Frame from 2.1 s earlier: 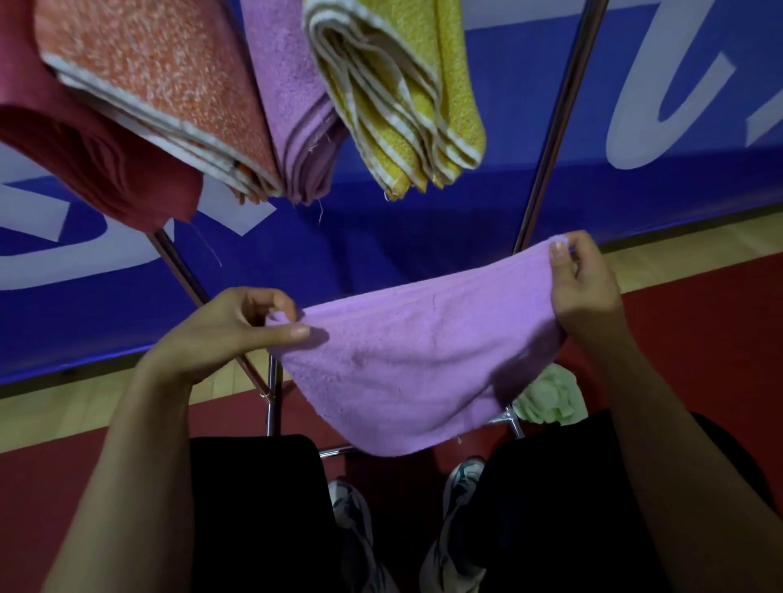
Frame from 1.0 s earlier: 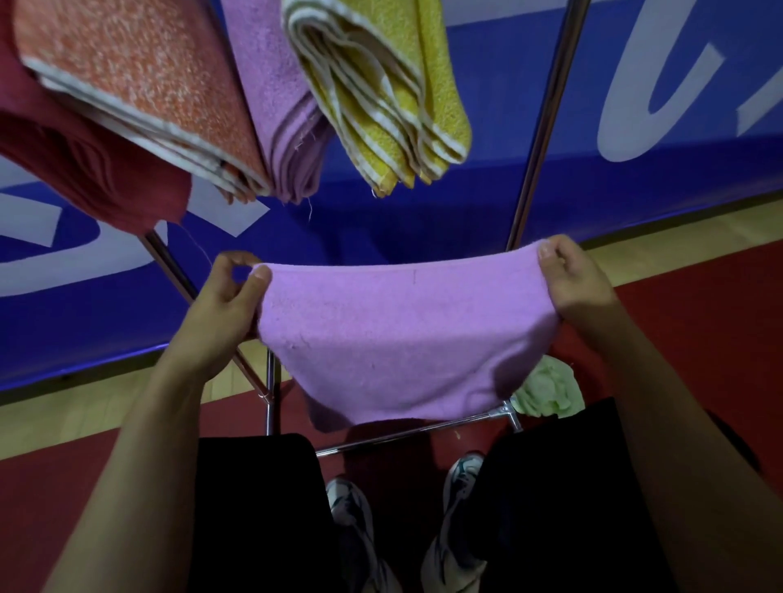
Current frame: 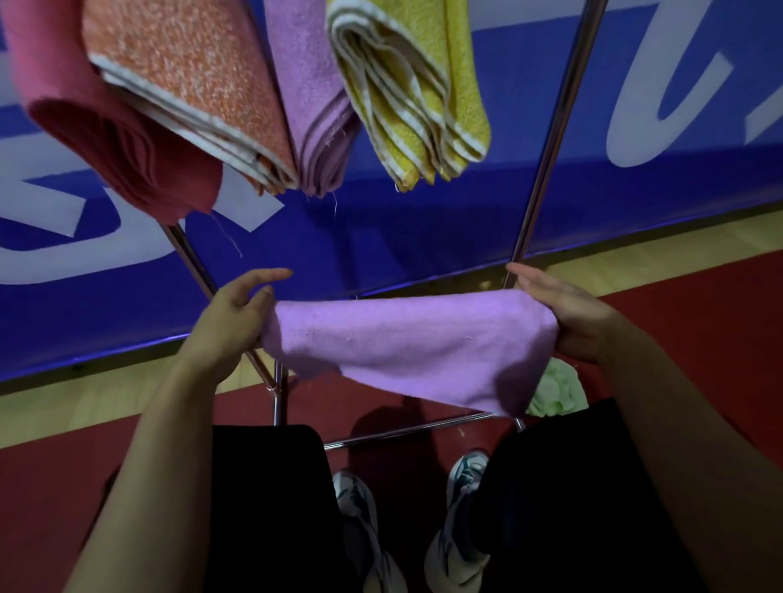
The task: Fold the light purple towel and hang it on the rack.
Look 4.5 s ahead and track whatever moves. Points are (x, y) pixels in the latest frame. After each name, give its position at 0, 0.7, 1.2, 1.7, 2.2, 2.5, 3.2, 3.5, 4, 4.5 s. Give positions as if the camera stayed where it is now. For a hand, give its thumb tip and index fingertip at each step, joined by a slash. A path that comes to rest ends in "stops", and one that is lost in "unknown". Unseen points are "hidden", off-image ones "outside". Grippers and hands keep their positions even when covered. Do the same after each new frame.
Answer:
light purple towel: (416, 342) (377, 343) (366, 371) (377, 360) (399, 359) (460, 376) (385, 333) (391, 332) (426, 357) (406, 360)
left hand: (267, 287)/(294, 273) (229, 277)/(257, 266) (245, 312)/(250, 312) (270, 331)/(252, 359) (266, 341)/(258, 346) (426, 358)/(432, 318) (364, 295)/(380, 283) (348, 295)/(360, 283) (409, 310)/(408, 288) (410, 303)/(396, 302)
right hand: (518, 283)/(506, 268) (486, 300)/(468, 298) (479, 362)/(464, 348) (490, 324)/(495, 323) (469, 277)/(474, 291) (384, 319)/(407, 319) (442, 313)/(457, 306) (439, 299)/(445, 289) (422, 307)/(417, 296) (421, 289)/(409, 291)

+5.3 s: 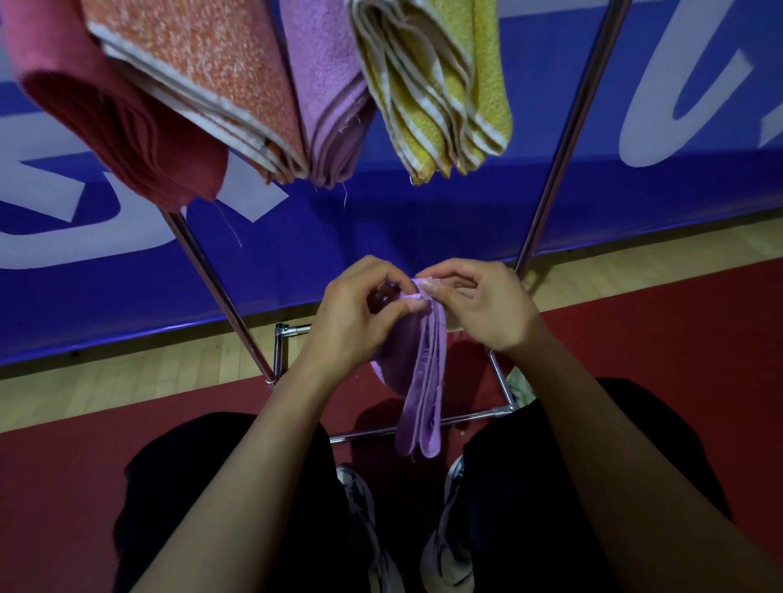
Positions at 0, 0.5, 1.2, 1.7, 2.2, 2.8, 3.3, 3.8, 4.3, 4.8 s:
light purple towel: (418, 361) (414, 371) (434, 352) (434, 321) (434, 336) (399, 317) (396, 328) (420, 346) (401, 334) (411, 333)
left hand: (423, 302)/(412, 297) (420, 303)/(411, 303) (409, 326)/(368, 337) (396, 298)/(367, 296) (394, 284)/(384, 265) (387, 272)/(407, 259) (375, 266)/(376, 257) (404, 307)/(345, 317) (375, 263)/(349, 296) (377, 249)/(357, 250)
right hand: (425, 286)/(420, 281) (400, 311)/(404, 295) (458, 277)/(451, 278) (495, 241)/(477, 247) (500, 240)/(478, 237) (468, 256)/(447, 250) (443, 256)/(429, 267) (470, 264)/(452, 255) (473, 262)/(451, 259) (451, 258)/(465, 300)

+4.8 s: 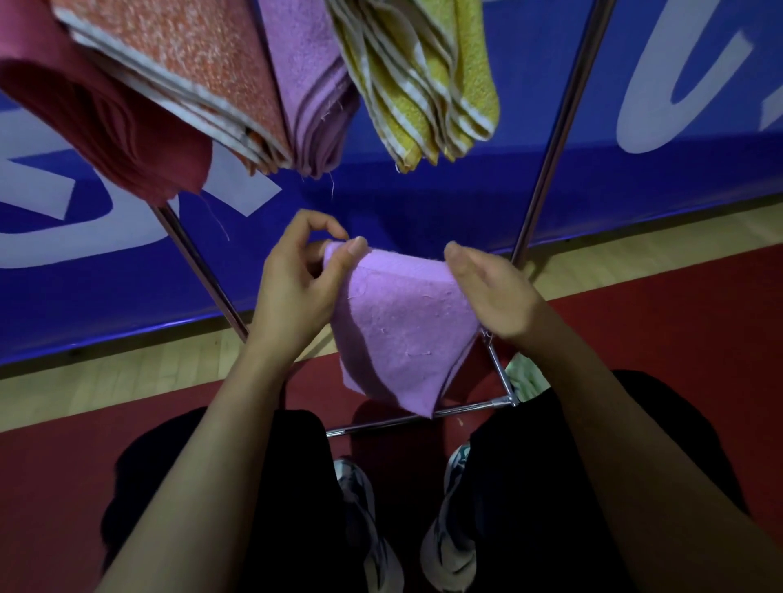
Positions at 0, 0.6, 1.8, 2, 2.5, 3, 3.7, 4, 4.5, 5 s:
light purple towel: (401, 324) (424, 342) (380, 329) (379, 314) (390, 319) (394, 322) (402, 316) (401, 313) (403, 327) (422, 339)
left hand: (364, 239)/(344, 241) (376, 250)/(386, 268) (360, 266)/(383, 274) (354, 258)/(376, 267) (377, 278)/(389, 272) (356, 249)/(383, 268) (352, 265)/(362, 269) (349, 261)/(325, 228) (370, 310)/(365, 293) (388, 326)/(377, 284)
right hand: (440, 247)/(456, 290) (462, 253)/(427, 257) (477, 224)/(456, 280) (455, 258)/(428, 322) (433, 258)/(439, 281) (451, 260)/(456, 272) (466, 246)/(461, 262) (468, 258)/(474, 246) (443, 315)/(429, 296) (428, 302)/(440, 307)

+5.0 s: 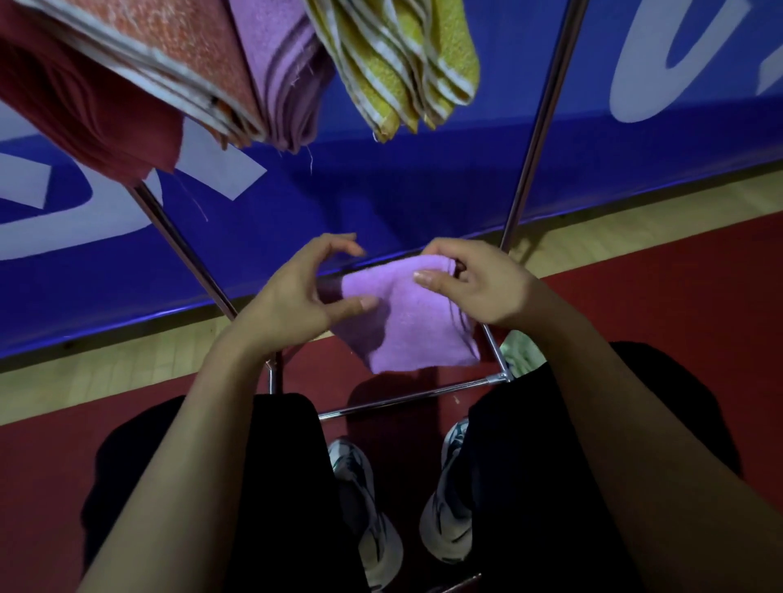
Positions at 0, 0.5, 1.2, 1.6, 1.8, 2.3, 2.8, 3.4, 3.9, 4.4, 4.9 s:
light purple towel: (410, 315) (378, 328) (348, 290) (353, 289) (349, 289) (364, 338) (373, 338) (414, 313) (377, 310) stops
left hand: (374, 303)/(363, 261) (395, 293)/(372, 285) (311, 230)/(322, 219) (323, 236)/(330, 228) (315, 232)/(327, 230) (337, 259)/(326, 256) (342, 261)/(327, 247) (430, 348)/(407, 265) (372, 258)/(376, 289) (348, 245)/(368, 274) (347, 246)/(355, 284)
right hand: (415, 277)/(426, 282) (392, 278)/(399, 272) (418, 271)/(398, 290) (403, 265)/(408, 282) (410, 262)/(399, 281) (409, 297)/(373, 309) (378, 297)/(388, 319) (415, 270)/(406, 286) (430, 304)/(388, 288) (409, 286)/(396, 274) (416, 276)/(415, 280)

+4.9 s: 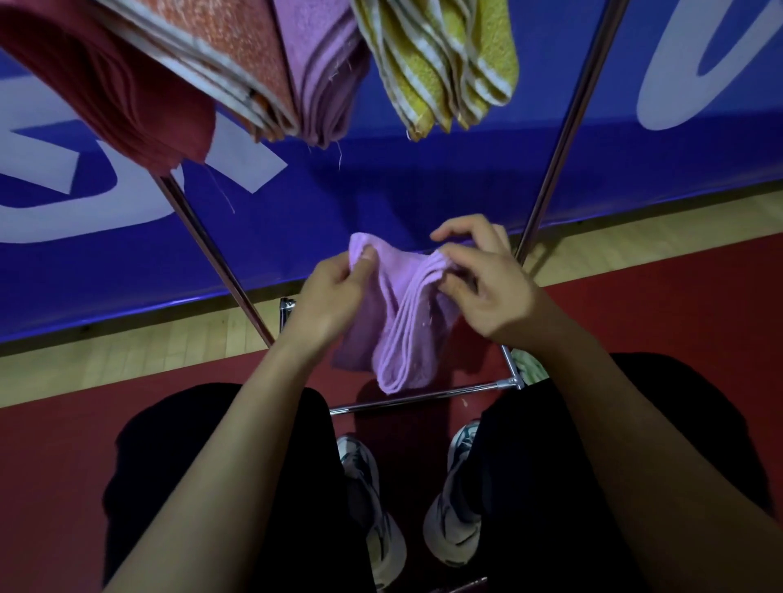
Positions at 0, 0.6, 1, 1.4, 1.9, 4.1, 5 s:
light purple towel: (399, 308) (416, 338) (429, 346) (450, 286) (462, 288) (486, 303) (478, 0)
left hand: (371, 244)/(376, 282) (413, 261)/(425, 290) (432, 275)/(446, 296) (406, 331)/(393, 309) (411, 288)/(396, 268) (491, 217)/(514, 227) outside
right hand: (439, 278)/(437, 281) (418, 283)/(418, 282) (421, 276)/(428, 265) (480, 227)/(472, 205) (517, 209)/(522, 172) (533, 263)/(544, 231) outside

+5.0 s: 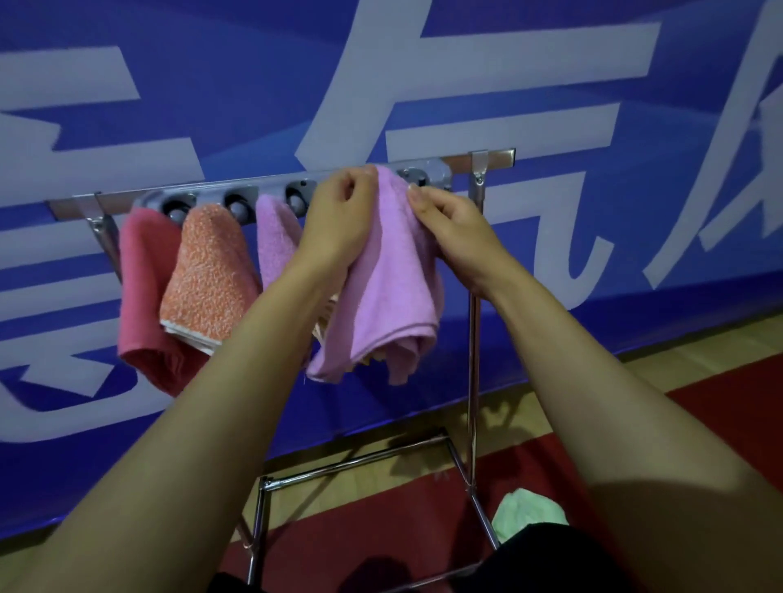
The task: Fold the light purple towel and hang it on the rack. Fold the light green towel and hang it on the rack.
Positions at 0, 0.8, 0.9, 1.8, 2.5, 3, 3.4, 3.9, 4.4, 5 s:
light purple towel: (385, 284) (409, 286) (411, 289) (407, 256) (405, 291) stops
light green towel: (527, 514) (527, 514) (527, 514) (527, 514) (527, 514) (527, 514) (535, 536) (518, 513) (423, 415) (385, 467)
left hand: (367, 168)/(381, 192) (385, 201)/(399, 196) (387, 200)/(398, 196) (429, 281)/(393, 267) (468, 464)/(482, 465) (475, 516)/(491, 517) (475, 525)/(491, 529) (466, 502)/(470, 496) (426, 485)/(416, 419) (363, 481)/(367, 441)
right hand: (408, 192)/(390, 211) (398, 194)/(401, 186) (399, 198)/(393, 188) (440, 265)/(430, 238) (507, 433)/(496, 440) (531, 531)/(524, 527) (499, 563)/(509, 583) (511, 476)/(512, 481) (427, 378)/(420, 386) (422, 395)/(413, 405)

